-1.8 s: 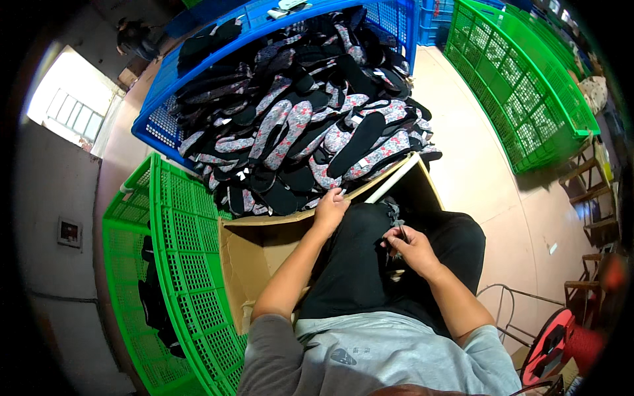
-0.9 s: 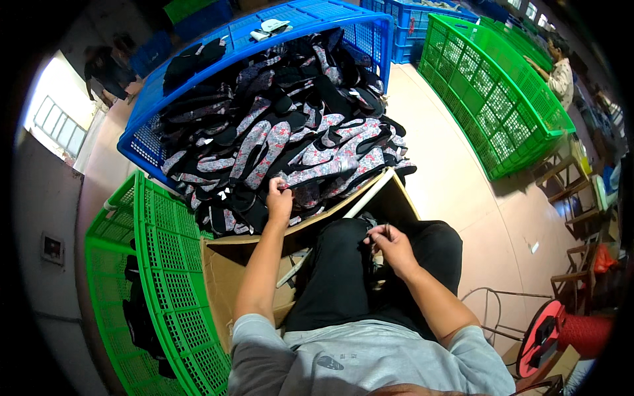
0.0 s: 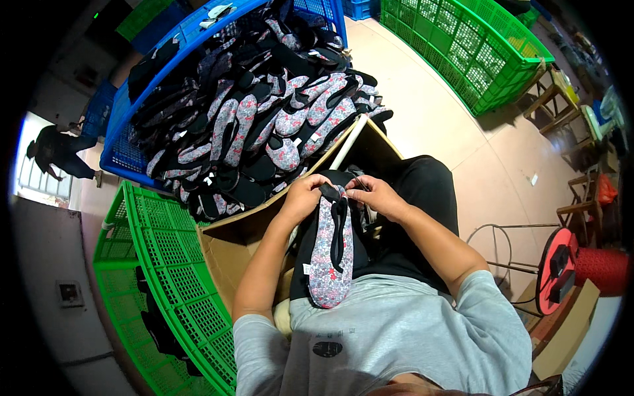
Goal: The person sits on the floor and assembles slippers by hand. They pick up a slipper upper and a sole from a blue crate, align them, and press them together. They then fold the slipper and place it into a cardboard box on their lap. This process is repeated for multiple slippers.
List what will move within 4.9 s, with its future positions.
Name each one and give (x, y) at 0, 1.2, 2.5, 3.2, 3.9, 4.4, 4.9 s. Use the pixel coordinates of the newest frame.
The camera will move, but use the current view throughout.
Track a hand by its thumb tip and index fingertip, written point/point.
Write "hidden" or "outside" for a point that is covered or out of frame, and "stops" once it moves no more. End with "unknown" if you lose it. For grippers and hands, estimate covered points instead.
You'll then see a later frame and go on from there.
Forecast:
small dark thread snips: (361, 184) (356, 186) (366, 174) (350, 202) hidden hidden hidden
left hand: (324, 191)/(331, 189) (323, 188)/(326, 189) (335, 190)/(336, 187) (328, 211)/(326, 196) (325, 219)/(333, 199) stops
right hand: (349, 193)/(348, 191) (345, 196)/(343, 190) (350, 178)/(354, 186) (356, 208)/(345, 195) (346, 219)/(344, 204) (346, 218)/(345, 205) (346, 213)/(345, 203)

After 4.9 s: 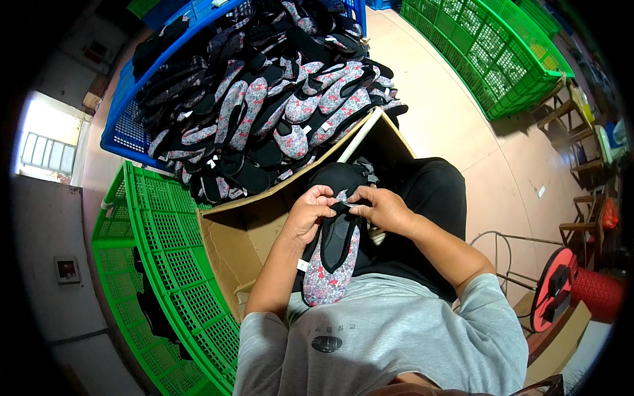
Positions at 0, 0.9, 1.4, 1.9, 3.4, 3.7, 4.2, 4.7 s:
small dark thread snips: hidden hidden (361, 187) (378, 173) (369, 175) (365, 171) (372, 196) (370, 199)
left hand: (333, 212)/(330, 193) (338, 214)/(337, 195) (323, 197)/(324, 197) (300, 194)/(301, 187) (352, 202)/(348, 196) (349, 203)/(343, 198) (349, 189)/(347, 192) (349, 186)/(348, 191)
right hand: (354, 211)/(354, 200) (355, 199)/(353, 196) (364, 186)/(360, 190) (375, 176)/(374, 181) (355, 181)/(359, 190) (363, 171)/(360, 173) (374, 202)/(371, 200) (370, 201)/(366, 202)

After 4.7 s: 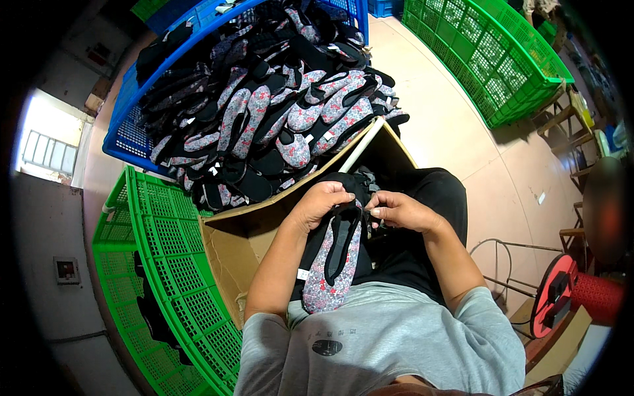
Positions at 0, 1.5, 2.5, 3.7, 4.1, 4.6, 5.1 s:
small dark thread snips: (371, 209) (383, 192) (369, 203) stops
left hand: (352, 196)/(350, 201) (355, 196)/(358, 196) (363, 195)/(362, 198) (362, 194)/(362, 197) (362, 192)/(360, 196) (359, 175)/(358, 178) (349, 215)/(350, 205)
right hand: (372, 211)/(368, 213) (392, 187)/(384, 185) (366, 207)/(369, 210) (365, 206)/(368, 208) (364, 204)/(367, 207) stops

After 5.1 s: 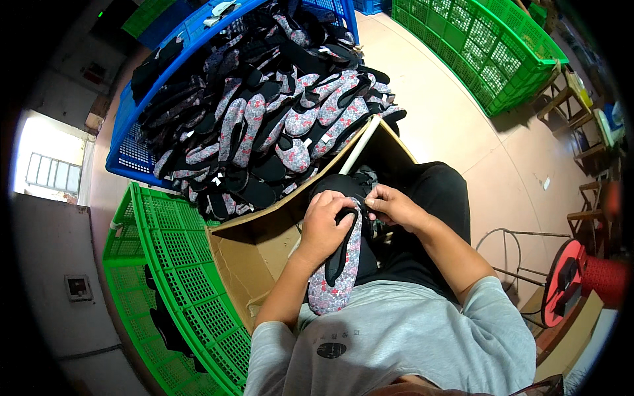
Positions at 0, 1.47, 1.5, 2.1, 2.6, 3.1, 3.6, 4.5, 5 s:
floral slipper with black sole: (339, 257) (347, 256) (347, 256) (348, 256) (347, 255) (348, 254) (346, 248) (353, 244) (349, 258)
small dark thread snips: (366, 201) (360, 206) (362, 204) (351, 211) (366, 198) (369, 196) (368, 193) (374, 193) hidden
left hand: (349, 216)/(350, 206) (344, 211)/(340, 205) (344, 212)/(340, 205) (339, 211)/(336, 206) (342, 216)/(334, 210) (338, 220)/(335, 217) (346, 202)/(341, 197) (344, 208)/(348, 188) (345, 235)/(343, 231)
right hand: (368, 201)/(370, 205) (360, 211)/(362, 207) (361, 210)/(362, 207) (358, 218)/(360, 210) (363, 202)/(363, 199) (371, 204)/(365, 196) (358, 210)/(362, 182) (371, 202)/(363, 188) (370, 226)/(358, 220)

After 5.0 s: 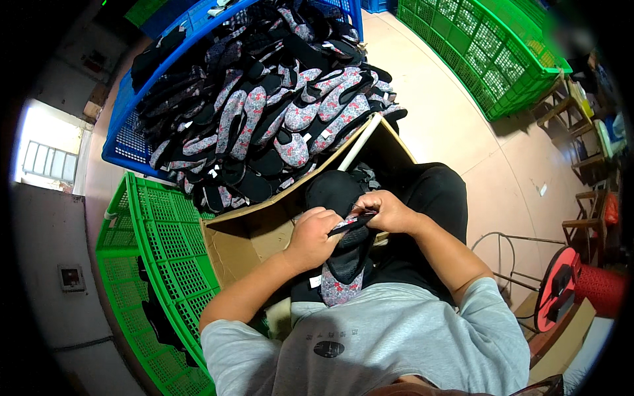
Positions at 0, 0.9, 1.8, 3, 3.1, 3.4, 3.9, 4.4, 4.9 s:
floral slipper with black sole: (346, 255) (342, 248) (315, 208) (339, 216) (338, 216) (339, 217) (343, 220) stops
small dark thread snips: hidden hidden (376, 194) (372, 205) (371, 206) (370, 207) (370, 209) (368, 210) (380, 195)
left hand: (343, 232)/(341, 228) (324, 224)/(342, 211) (272, 218)/(276, 208) (346, 209)/(342, 206) (336, 203)/(332, 202) (345, 211)/(345, 202) (345, 204)/(342, 203) (348, 212)/(344, 208) (346, 205)/(340, 206)
right hand: (368, 224)/(357, 218) (345, 218)/(339, 206) (357, 214)/(359, 199) (357, 224)/(358, 207) (357, 225)/(358, 208) (358, 225)/(357, 209) (359, 226)/(357, 208) (361, 227)/(358, 209) (372, 198)/(364, 200)

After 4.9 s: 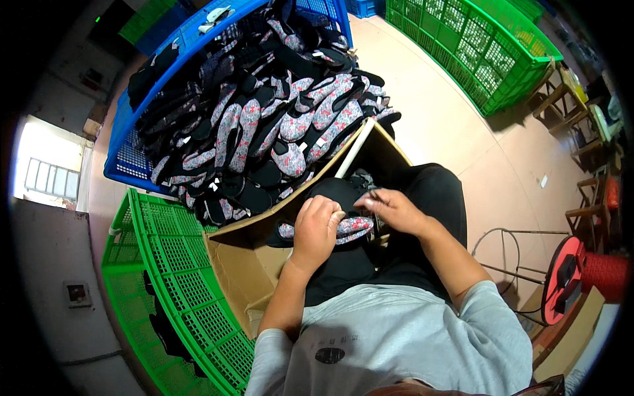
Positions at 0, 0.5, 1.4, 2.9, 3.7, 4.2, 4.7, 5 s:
floral slipper with black sole: (339, 229) (336, 231) (342, 233) (327, 215) (326, 219) (337, 188) (387, 199) (362, 239)
small dark thread snips: (374, 200) (369, 203) (362, 217) (370, 205) (372, 189) hidden hidden hidden
left hand: (341, 212)/(335, 213) (344, 210)/(340, 211) (356, 211)/(350, 210) (330, 220)/(328, 219) (338, 222)/(330, 229) (333, 194)/(328, 190) (366, 190)/(381, 187) (346, 241)/(351, 239)
right hand: (366, 203)/(360, 206) (371, 207)/(364, 198) (368, 226)/(362, 217) (357, 218)/(356, 205) (358, 193)/(362, 203) (375, 198)/(373, 186) (399, 211)/(408, 191) (368, 268)/(366, 248)

